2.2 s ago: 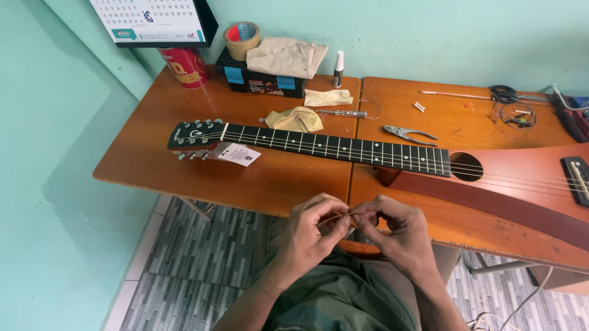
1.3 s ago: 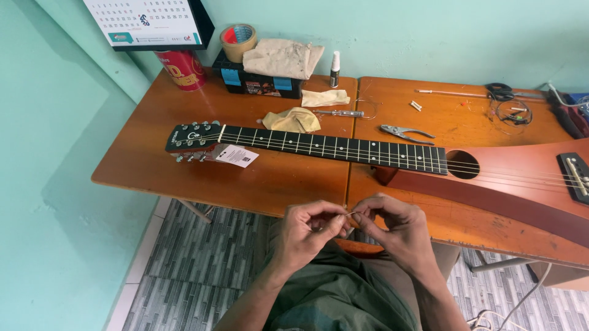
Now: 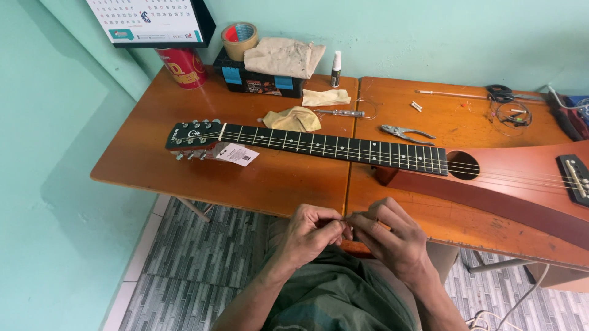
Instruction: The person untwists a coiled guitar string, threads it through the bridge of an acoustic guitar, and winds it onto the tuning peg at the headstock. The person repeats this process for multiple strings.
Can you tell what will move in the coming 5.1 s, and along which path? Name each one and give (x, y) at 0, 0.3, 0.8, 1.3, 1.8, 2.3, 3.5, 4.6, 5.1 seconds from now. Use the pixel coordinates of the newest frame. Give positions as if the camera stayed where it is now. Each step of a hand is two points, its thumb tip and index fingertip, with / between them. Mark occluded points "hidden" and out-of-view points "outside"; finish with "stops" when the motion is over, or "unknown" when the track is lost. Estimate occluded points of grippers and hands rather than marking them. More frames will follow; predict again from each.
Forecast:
right hand: (352, 222)/(352, 216) (352, 220)/(351, 219) (352, 223)/(352, 222) (348, 229)/(348, 221) (348, 227)/(347, 222) (347, 226)/(349, 219) (346, 229)/(347, 225) (343, 228)/(343, 224) (341, 230)/(343, 224)

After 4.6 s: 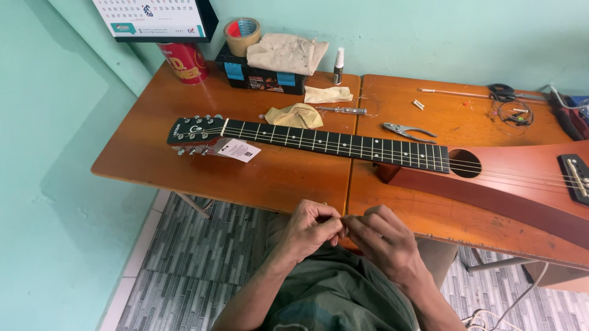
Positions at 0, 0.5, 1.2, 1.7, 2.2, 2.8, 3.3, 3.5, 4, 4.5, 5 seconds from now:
coiled bronze guitar string: (342, 218) (342, 219) (351, 225) (347, 227) (347, 217) (336, 237) (346, 233) (336, 238) (332, 242) stops
left hand: (342, 224)/(345, 236) (343, 224)/(346, 238) (346, 226)/(350, 239) (345, 228)/(331, 245) (351, 226)/(356, 233) (348, 230)/(354, 245) (345, 234)/(343, 248) (346, 230)/(351, 245) (343, 232)/(337, 245) (346, 229)/(347, 241) (348, 232)/(349, 245)
right hand: (345, 224)/(346, 220) (343, 226)/(346, 220) (354, 225)/(357, 225) (351, 233)/(353, 226) (359, 220)/(354, 224) (354, 227)/(352, 226) (353, 234)/(349, 231) (350, 230)/(349, 228) (348, 235)/(344, 232) (349, 229)/(347, 229) (349, 234)/(348, 236)

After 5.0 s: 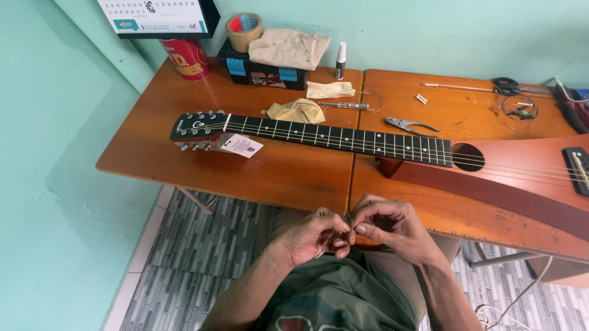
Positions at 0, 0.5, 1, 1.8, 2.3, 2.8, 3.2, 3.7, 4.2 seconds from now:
coiled bronze guitar string: (337, 239) (337, 231) (336, 229) (334, 239) (336, 235) (333, 244) (332, 243) (334, 221) (335, 222)
left hand: (350, 227)/(351, 239) (345, 224)/(347, 233) (346, 218)/(348, 231) (345, 224)/(353, 237) (347, 225)/(348, 235) (345, 233)/(343, 241) (347, 233)/(342, 244) (340, 212)/(346, 215) (336, 208)/(349, 207)
right hand: (351, 229)/(350, 230) (351, 224)/(348, 224) (350, 219)/(351, 223) (348, 221)/(349, 223) (352, 224)/(353, 225) (351, 232)/(351, 235) (354, 237)/(352, 231) (352, 216)/(351, 205) (356, 205)/(355, 205)

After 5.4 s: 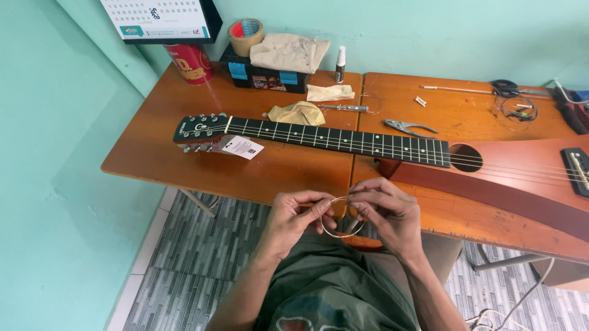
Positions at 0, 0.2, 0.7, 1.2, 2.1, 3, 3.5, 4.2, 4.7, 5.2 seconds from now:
coiled bronze guitar string: (341, 216) (344, 214) (343, 212) (347, 215) (345, 193) (349, 199) (342, 191) (346, 198) (359, 213) (341, 188)
left hand: (329, 202)/(336, 197) (329, 196)/(336, 190) (332, 197)/(334, 181) (343, 204)/(347, 183) (337, 191)/(347, 196) (334, 202)/(342, 195) (324, 188)/(324, 182) (328, 193)/(322, 178) (338, 201)/(343, 214) (319, 185)/(329, 186)
right hand: (349, 203)/(346, 200) (356, 205)/(348, 207) (361, 212)/(344, 196) (358, 203)/(353, 203) (346, 202)/(345, 189) (366, 183)/(366, 173) (366, 184)/(364, 182) (358, 193)/(361, 171) (365, 193)/(358, 181) (378, 194)/(375, 189)

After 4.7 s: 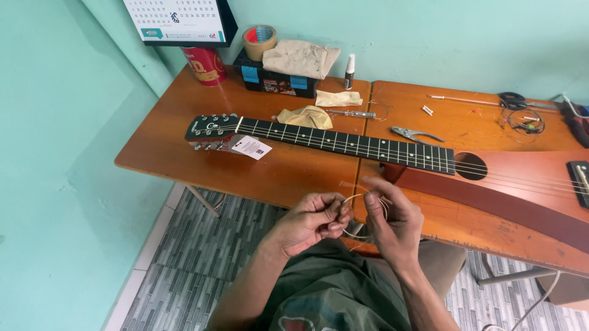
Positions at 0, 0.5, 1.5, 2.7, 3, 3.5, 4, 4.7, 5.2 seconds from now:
coiled bronze guitar string: (363, 214) (346, 190) (346, 186) (358, 211) (342, 196) (350, 193) (343, 217) (338, 231) (347, 199)
left hand: (343, 202)/(347, 214) (324, 185)/(334, 187) (333, 189)/(334, 181) (351, 218)/(362, 213) (327, 192)/(338, 196) (341, 203)/(351, 180) (345, 213)/(357, 198) (338, 208)/(350, 212) (332, 195)/(344, 196)
right hand: (369, 195)/(363, 182) (382, 196)/(379, 191) (352, 218)/(347, 205) (383, 183)/(378, 183) (374, 199)/(369, 189) (355, 206)/(367, 207) (367, 199)/(384, 171) (331, 215)/(335, 185) (364, 187)/(361, 186)

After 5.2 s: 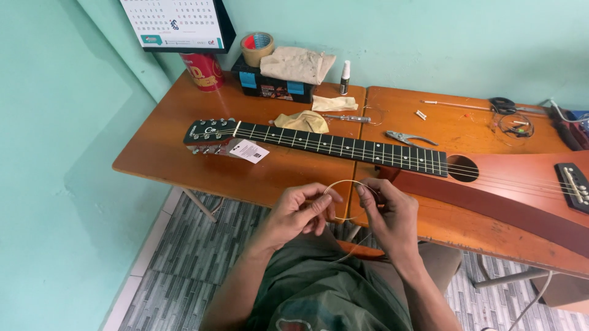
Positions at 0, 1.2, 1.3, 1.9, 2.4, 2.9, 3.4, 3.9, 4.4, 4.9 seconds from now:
coiled bronze guitar string: (344, 200) (343, 202) (345, 208) (324, 225) (346, 192) (347, 188) (348, 201) (351, 191) (350, 195) (347, 196)
left hand: (330, 196)/(342, 197) (328, 195)/(337, 183) (332, 196)/(342, 190) (337, 198)/(339, 211) (325, 194)/(331, 194) (329, 190)/(336, 190) (331, 195)/(341, 197) (334, 204)/(334, 196) (330, 208)/(340, 198) (299, 175)/(336, 185)
right hand: (361, 188)/(358, 187) (361, 183)/(364, 174) (361, 186)/(355, 191) (336, 225)/(329, 193) (358, 192)/(358, 179) (357, 192)/(349, 183) (360, 188)/(364, 163) (373, 188)/(370, 171) (366, 190)/(369, 172) (363, 189)/(368, 175)

